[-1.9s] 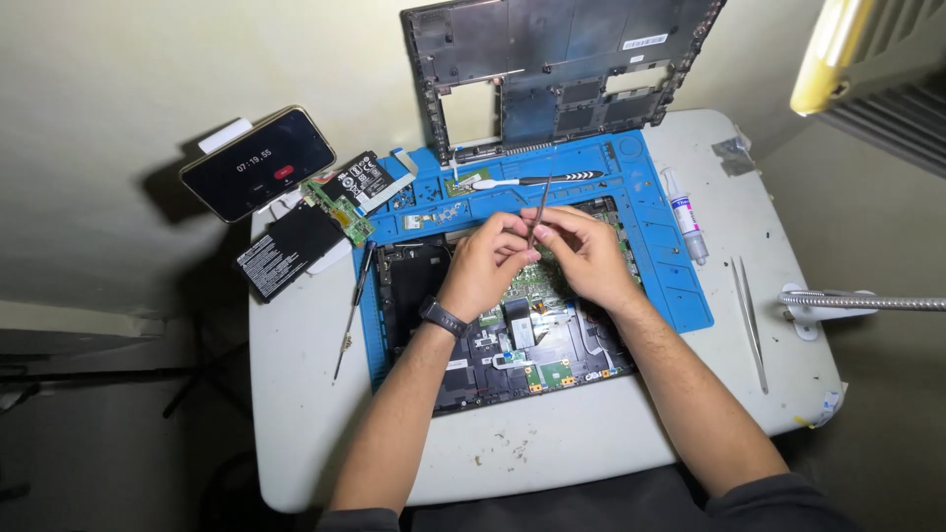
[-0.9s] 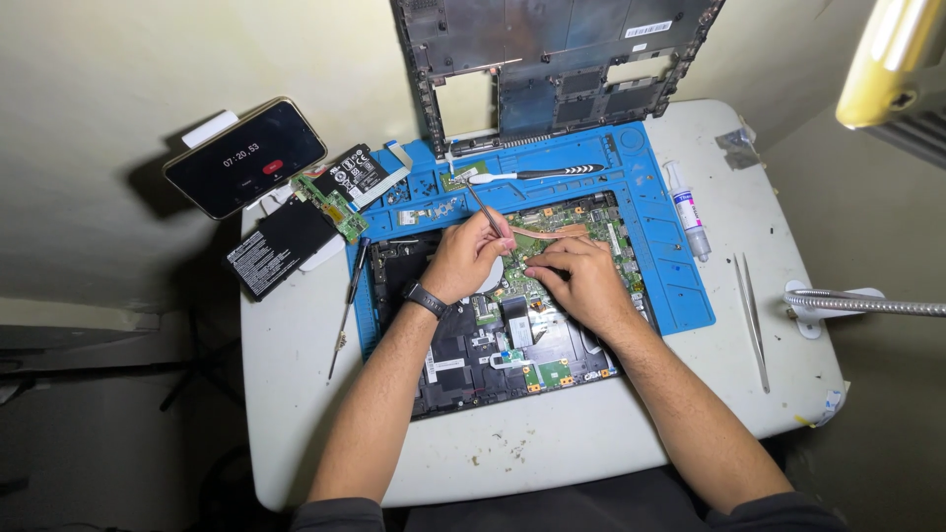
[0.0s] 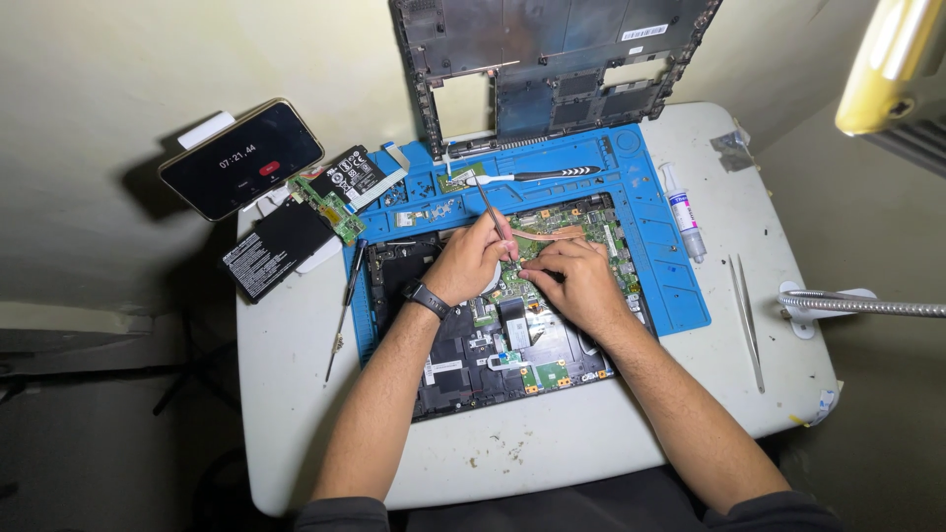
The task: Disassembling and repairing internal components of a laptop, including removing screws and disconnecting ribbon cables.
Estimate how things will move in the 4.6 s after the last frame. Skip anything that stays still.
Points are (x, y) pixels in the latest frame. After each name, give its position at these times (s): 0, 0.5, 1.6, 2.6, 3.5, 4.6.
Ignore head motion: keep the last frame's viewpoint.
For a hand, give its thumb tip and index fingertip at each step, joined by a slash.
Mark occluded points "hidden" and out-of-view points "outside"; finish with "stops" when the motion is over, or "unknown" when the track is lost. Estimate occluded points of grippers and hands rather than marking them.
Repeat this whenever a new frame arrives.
thin metal pry tool: (495, 222) (492, 222) (495, 219) (495, 222) (467, 208) (431, 280)
left hand: (511, 241)/(512, 239) (511, 248)/(515, 243) (512, 242)/(514, 238) (512, 243)/(514, 238) (496, 228)/(494, 225) (435, 286)/(429, 285)
right hand: (524, 274)/(525, 270) (523, 274)/(524, 270) (524, 274)/(525, 270) (523, 275)/(524, 270) (523, 275)/(523, 268) (505, 277)/(497, 254)

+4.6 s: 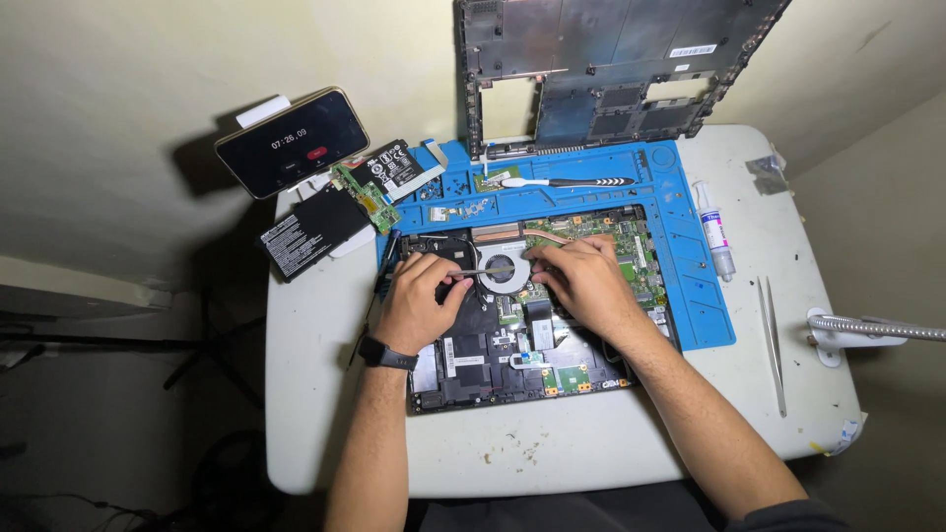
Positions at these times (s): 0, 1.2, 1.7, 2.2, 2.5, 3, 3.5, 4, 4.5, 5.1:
thin metal pry tool: (461, 275) (496, 322) (337, 275) (328, 264) (333, 265) (414, 307) (446, 300) (459, 312) (472, 316) (499, 350)
laptop cooling fan: (501, 269) (499, 265) (312, 224) (319, 219) (327, 221) stops
left hand: (464, 281)/(459, 280) (485, 293)/(502, 280) (326, 237)/(329, 243) (337, 237)/(331, 235) (350, 246)/(344, 234) (438, 284)/(467, 299) (482, 292)/(478, 298) (494, 303)/(491, 304) (500, 309)/(501, 317) (513, 329)/(513, 337)
right hand: (534, 278)/(528, 255) (542, 266)/(560, 266) (528, 292)/(535, 282) (537, 284)/(541, 278) (534, 300)/(533, 291) (531, 304)/(529, 297) (531, 307)/(529, 297) (530, 308)/(530, 300) stops

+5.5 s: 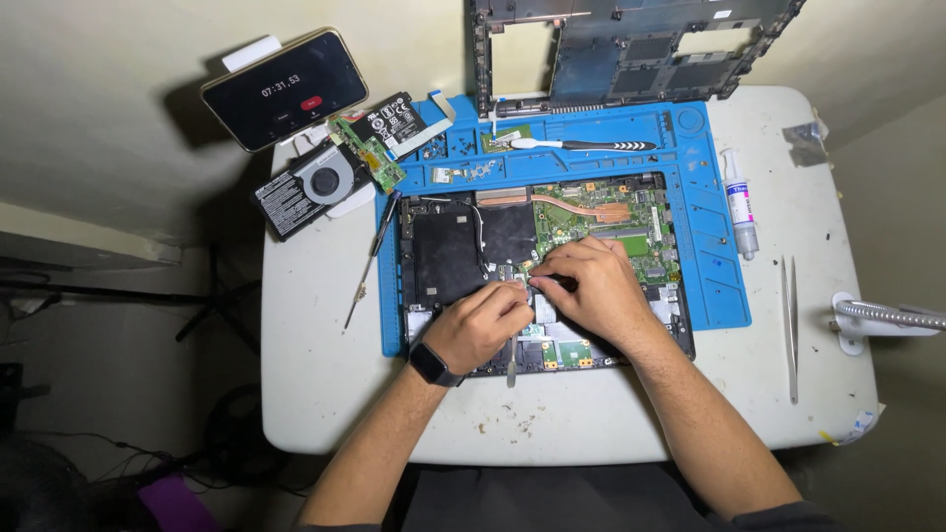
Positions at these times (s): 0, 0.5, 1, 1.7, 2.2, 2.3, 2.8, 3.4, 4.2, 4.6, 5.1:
thin metal pry tool: (513, 340) (501, 333) (508, 338) (464, 279) (469, 284) (469, 284) (498, 317) (482, 304) (500, 314) (454, 283) (465, 284)
left hand: (522, 301)/(517, 316) (516, 299)/(520, 308) (516, 295)/(525, 303) (500, 276)/(491, 284) (509, 280)/(493, 287) (508, 280)/(494, 287) (523, 296)/(511, 313) (515, 289)/(505, 305) (519, 295)/(519, 311) (494, 270)/(487, 286) (499, 277)/(491, 288)

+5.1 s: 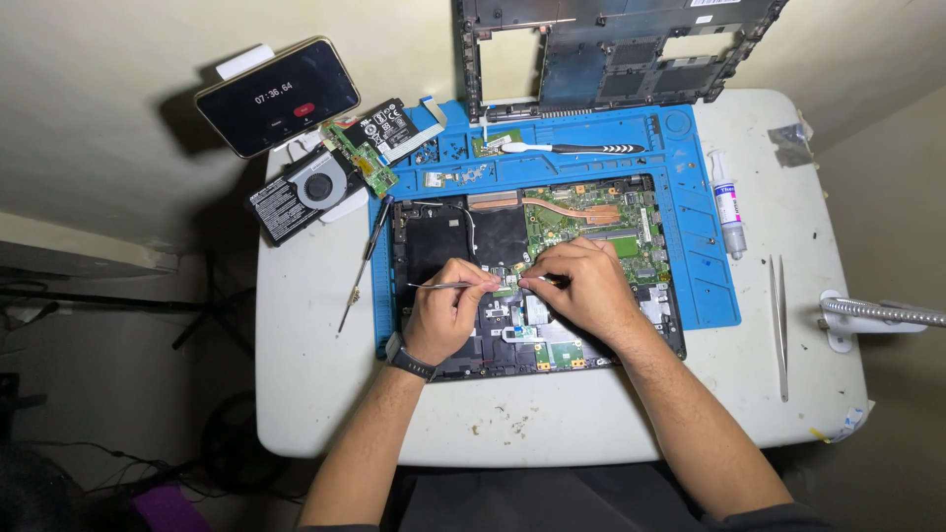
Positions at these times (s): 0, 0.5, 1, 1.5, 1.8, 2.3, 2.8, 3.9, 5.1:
thin metal pry tool: (455, 285) (457, 287) (480, 306) (467, 299) (490, 317) (490, 318) (430, 281) (409, 278) (481, 272)
left hand: (489, 278)/(481, 289) (496, 281)/(487, 292) (507, 289)/(494, 306) (506, 285)/(496, 303) (515, 294)/(504, 312) (516, 295)/(505, 313) (468, 268)/(464, 281) (452, 267)/(446, 277) (509, 276)/(501, 281)
right hand: (523, 283)/(526, 278) (524, 283)/(525, 278) (525, 285)/(526, 279) (524, 286)/(529, 280) (526, 285)/(527, 281) (526, 286)/(527, 280) (523, 284)/(523, 269) (505, 265)/(513, 271) (508, 266)/(518, 268)

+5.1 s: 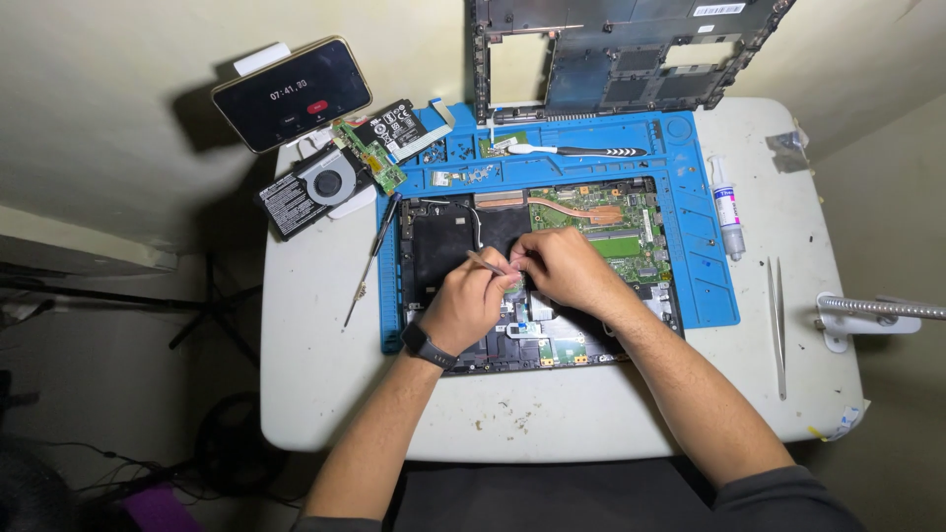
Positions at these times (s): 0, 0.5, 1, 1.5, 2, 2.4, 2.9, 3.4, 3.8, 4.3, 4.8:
thin metal pry tool: (491, 266) (447, 263) (400, 259) (393, 256) (542, 206) (577, 135) (605, 128) (613, 127) (596, 135) stops
left hand: (517, 271)/(509, 277) (524, 301)/(527, 310) (438, 255)/(430, 252) (404, 254)/(403, 241) (522, 211)/(528, 202) (575, 133)/(583, 134) (591, 126)/(610, 125) (592, 131)/(601, 131) (535, 157)/(540, 144) (392, 273)/(373, 267) (379, 272)/(377, 271)
right hand: (515, 262)/(525, 265) (517, 261)/(523, 266) (518, 249)/(519, 246) (550, 243)/(546, 237) (581, 237)/(590, 232) (581, 237)/(597, 238) (579, 238)/(598, 240) (584, 233)/(601, 236) (612, 222)/(620, 223) (627, 218)/(634, 222) (625, 217)/(632, 222)

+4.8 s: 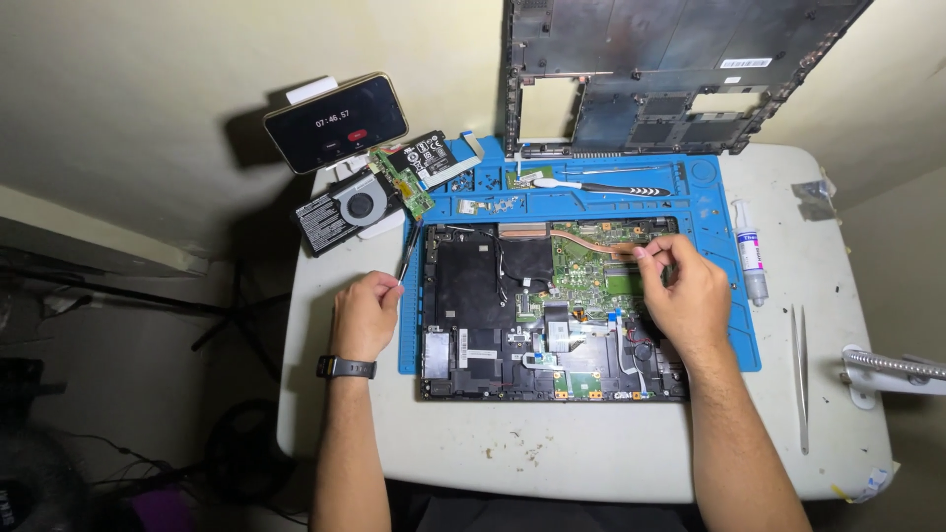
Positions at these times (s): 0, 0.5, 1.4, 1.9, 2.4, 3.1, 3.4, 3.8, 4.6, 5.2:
black-handled precision screwdriver: (396, 281) (380, 280) (548, 207) stops
left hand: (399, 289)/(397, 288) (390, 297)/(392, 291) (566, 223)/(572, 221) (566, 224)/(567, 231) (565, 224)/(569, 227) stops
right hand: (642, 251)/(649, 256) (649, 252)/(656, 257) (605, 224)/(603, 227) (602, 224)/(601, 227) (602, 220)/(603, 225) stops

